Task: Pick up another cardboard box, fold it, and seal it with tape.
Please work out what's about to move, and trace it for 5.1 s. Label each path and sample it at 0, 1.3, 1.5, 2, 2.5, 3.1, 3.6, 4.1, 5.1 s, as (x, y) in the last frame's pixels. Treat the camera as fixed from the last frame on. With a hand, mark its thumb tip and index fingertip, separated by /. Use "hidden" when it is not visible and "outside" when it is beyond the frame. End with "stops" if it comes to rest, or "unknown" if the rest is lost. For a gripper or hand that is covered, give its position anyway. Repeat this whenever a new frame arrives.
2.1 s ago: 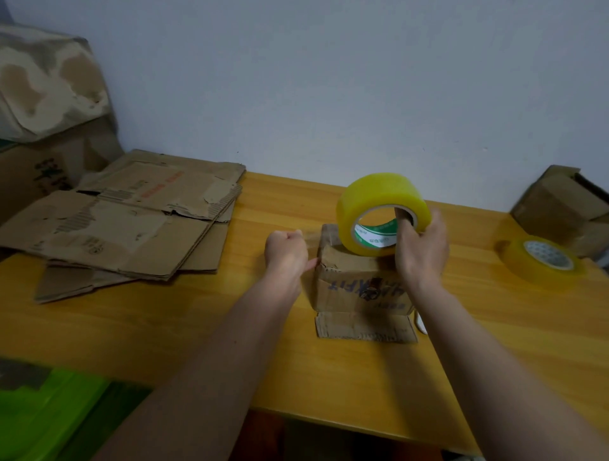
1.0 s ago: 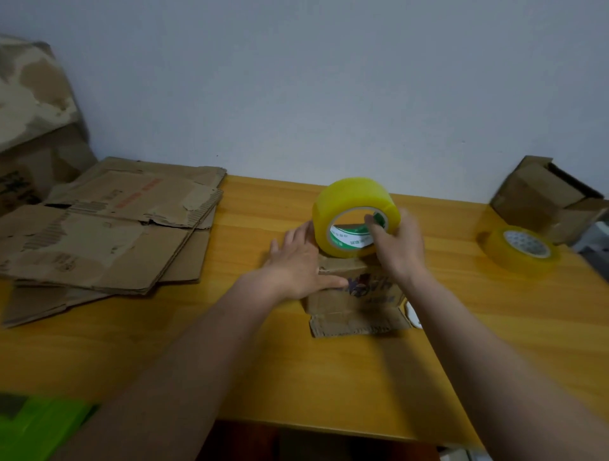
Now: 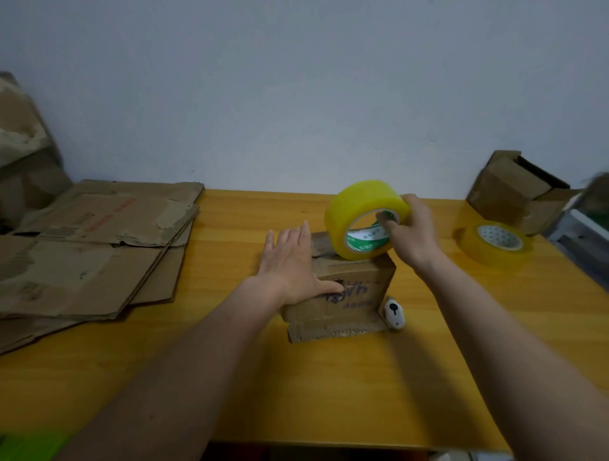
small brown cardboard box with blue writing: (339, 283) (299, 251) (303, 252) (324, 253) (332, 252) (330, 252) stops
yellow tape roll with green and white core: (366, 220) (364, 280) (353, 287) (347, 342) (344, 336) (345, 337) (346, 336) (343, 332) (335, 338)
small white oval box cutter: (394, 314) (394, 314) (394, 314) (394, 314) (391, 311) (345, 265) (353, 275) (388, 303) (384, 313)
left hand: (347, 287)/(306, 219) (331, 253)/(333, 231) (320, 253)/(327, 232) (326, 250)/(329, 235) (346, 291)/(333, 240) (333, 278)/(278, 249) (335, 287)/(333, 290) (330, 285)/(331, 287) (325, 288)/(329, 287)
right hand: (379, 212)/(384, 207) (366, 265)/(366, 259) (361, 274)/(355, 274) (339, 300)/(343, 326) (389, 304)/(400, 309) (349, 273)/(337, 258) (351, 283)/(346, 272) (387, 305)/(387, 294) (332, 267)/(328, 242)

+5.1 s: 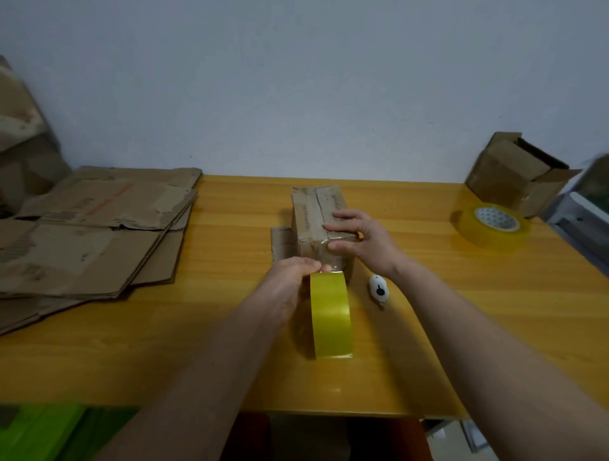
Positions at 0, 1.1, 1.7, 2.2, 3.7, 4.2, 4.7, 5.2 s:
small brown cardboard box with blue writing: (322, 232) (330, 225) (330, 225) (330, 225) (330, 225) (333, 227) (321, 237) (313, 262)
yellow tape roll with green and white core: (330, 315) (341, 324) (343, 324) (346, 325) (408, 281) (462, 315) stops
left hand: (321, 267)/(325, 266) (327, 273)/(311, 267) (324, 271)/(321, 249) (324, 277)/(317, 257) (353, 255)/(365, 247) (327, 258)/(349, 234) (295, 257)/(303, 225) (310, 278)/(299, 258)
right hand: (328, 247)/(324, 222) (335, 261)/(340, 273) (337, 263)/(337, 274) (341, 260)/(342, 272) (387, 308)/(407, 300) (426, 335)/(447, 321) (325, 261)/(334, 227) (322, 291)/(324, 259)

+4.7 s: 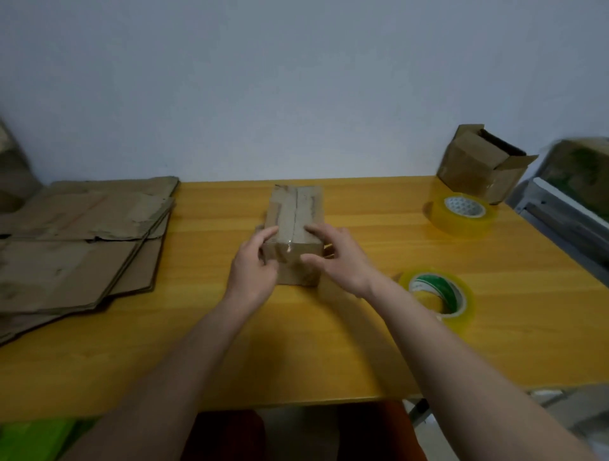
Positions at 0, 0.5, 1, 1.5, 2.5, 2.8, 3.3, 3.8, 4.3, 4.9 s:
small brown cardboard box with blue writing: (295, 234) (287, 259) (287, 258) (289, 258) (295, 260) (291, 260) stops
left hand: (270, 255)/(276, 223) (284, 274)/(273, 255) (276, 278)/(287, 260) (286, 275)/(290, 257) (281, 287)/(284, 260) (287, 274)/(286, 257) (350, 309)/(358, 281) (383, 300)/(393, 277) (390, 303)/(397, 299) (393, 279)/(393, 279)
right hand: (298, 256)/(306, 223) (297, 286)/(297, 255) (290, 255)/(274, 250) (282, 233)/(273, 220) (283, 215)/(294, 209) (307, 255)/(299, 236) (403, 313)/(406, 291) (420, 336)/(433, 317) (421, 331)/(434, 313) (440, 302)/(466, 275)

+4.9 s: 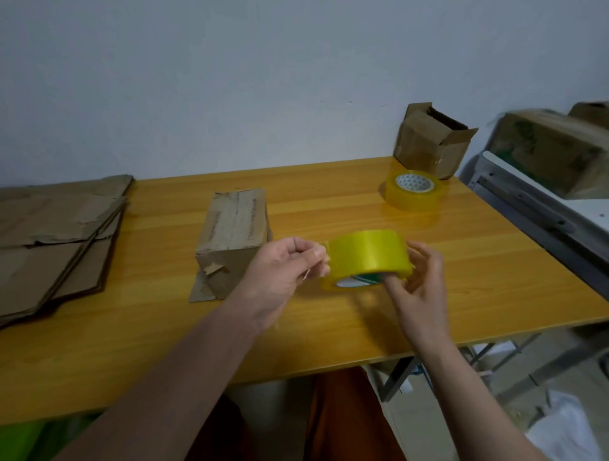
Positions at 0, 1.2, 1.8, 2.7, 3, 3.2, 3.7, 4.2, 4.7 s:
small brown cardboard box with blue writing: (233, 242) (233, 242) (233, 242) (233, 241) (241, 225) (244, 216) (235, 212) (198, 204) (198, 204)
yellow tape roll with green and white core: (367, 259) (330, 251) (322, 269) (302, 276) (269, 288) (238, 286) (253, 286) stops
small white oval box cutter: (305, 258) (305, 258) (305, 258) (305, 258) (305, 258) (305, 258) (302, 256) (233, 210) (232, 220)
left hand: (324, 253)/(324, 253) (179, 245)/(180, 258) (191, 248)/(196, 257) (275, 236)/(234, 228) (244, 228)/(242, 206) (237, 220)/(246, 200) (245, 244)/(244, 200) (246, 245)/(202, 183) (245, 250)/(247, 253)
right hand: (377, 272)/(398, 244) (359, 256)/(328, 208) (344, 266)/(310, 232) (321, 270)/(291, 230) (269, 290)/(271, 234) (221, 296)/(240, 235) (299, 249)/(305, 247) (240, 215)/(239, 202) (237, 223)/(238, 214)

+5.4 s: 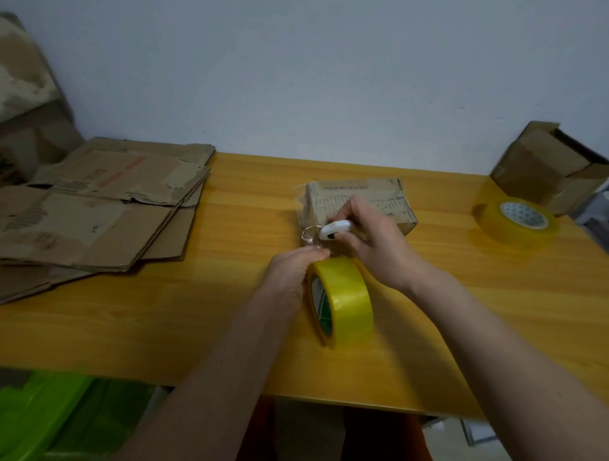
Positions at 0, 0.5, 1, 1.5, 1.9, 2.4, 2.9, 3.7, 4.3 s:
small brown cardboard box with blue writing: (358, 214) (358, 214) (358, 214) (358, 214) (358, 214) (358, 214) (338, 210) (392, 258) (391, 240)
yellow tape roll with green and white core: (340, 301) (339, 301) (341, 303) (340, 305) (341, 305) (339, 301) (339, 300) (345, 312) (344, 302)
small white oval box cutter: (336, 229) (353, 227) (354, 235) (365, 240) (359, 236) (341, 237) (329, 210) (377, 222) (375, 208)
left hand: (331, 255)/(329, 251) (332, 255)/(333, 248) (342, 256)/(339, 247) (338, 255)/(338, 250) (334, 258)/(331, 248) (328, 257)/(328, 249) (325, 256)/(318, 245) (338, 268)/(334, 245) (344, 258)/(339, 242)
right hand: (337, 234)/(337, 225) (354, 229)/(359, 220) (352, 241)/(343, 229) (357, 236)/(347, 230) (355, 236)/(355, 240) (341, 236)/(338, 228) (329, 210)/(324, 192) (375, 224)/(383, 226) (372, 212)/(376, 205)

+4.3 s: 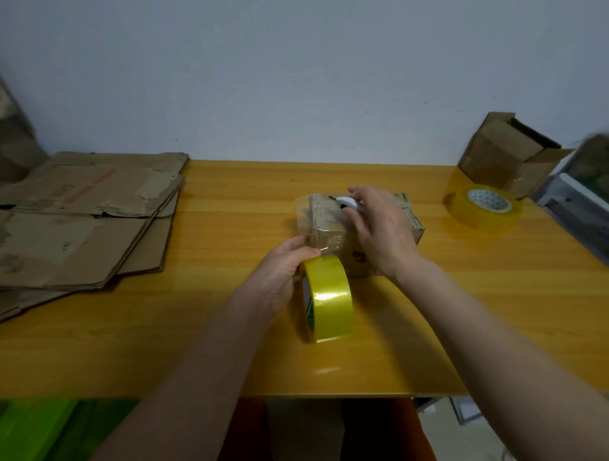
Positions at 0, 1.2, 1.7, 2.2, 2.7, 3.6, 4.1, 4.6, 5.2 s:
small brown cardboard box with blue writing: (364, 233) (359, 228) (353, 221) (356, 221) (354, 216) (356, 218) stops
yellow tape roll with green and white core: (326, 298) (327, 302) (326, 301) (327, 306) (328, 316) (330, 306) (328, 309) (334, 302) (455, 295)
small white oval box cutter: (346, 203) (341, 241) (364, 235) (378, 286) (385, 285) stops
left hand: (323, 254)/(318, 240) (324, 257)/(326, 258) (321, 258)/(318, 258) (327, 258)/(330, 261) (325, 263)/(322, 267) (313, 256)/(298, 235) (315, 260)/(314, 251) (319, 254)/(319, 254) (301, 206)/(318, 179)
right hand: (345, 208)/(349, 201) (352, 242)/(340, 237) (364, 236)/(352, 219) (372, 287)/(376, 270) (344, 221)/(328, 202) (331, 250)/(332, 265) (332, 259)/(331, 264) (317, 304)/(350, 315) (429, 304)/(437, 295)

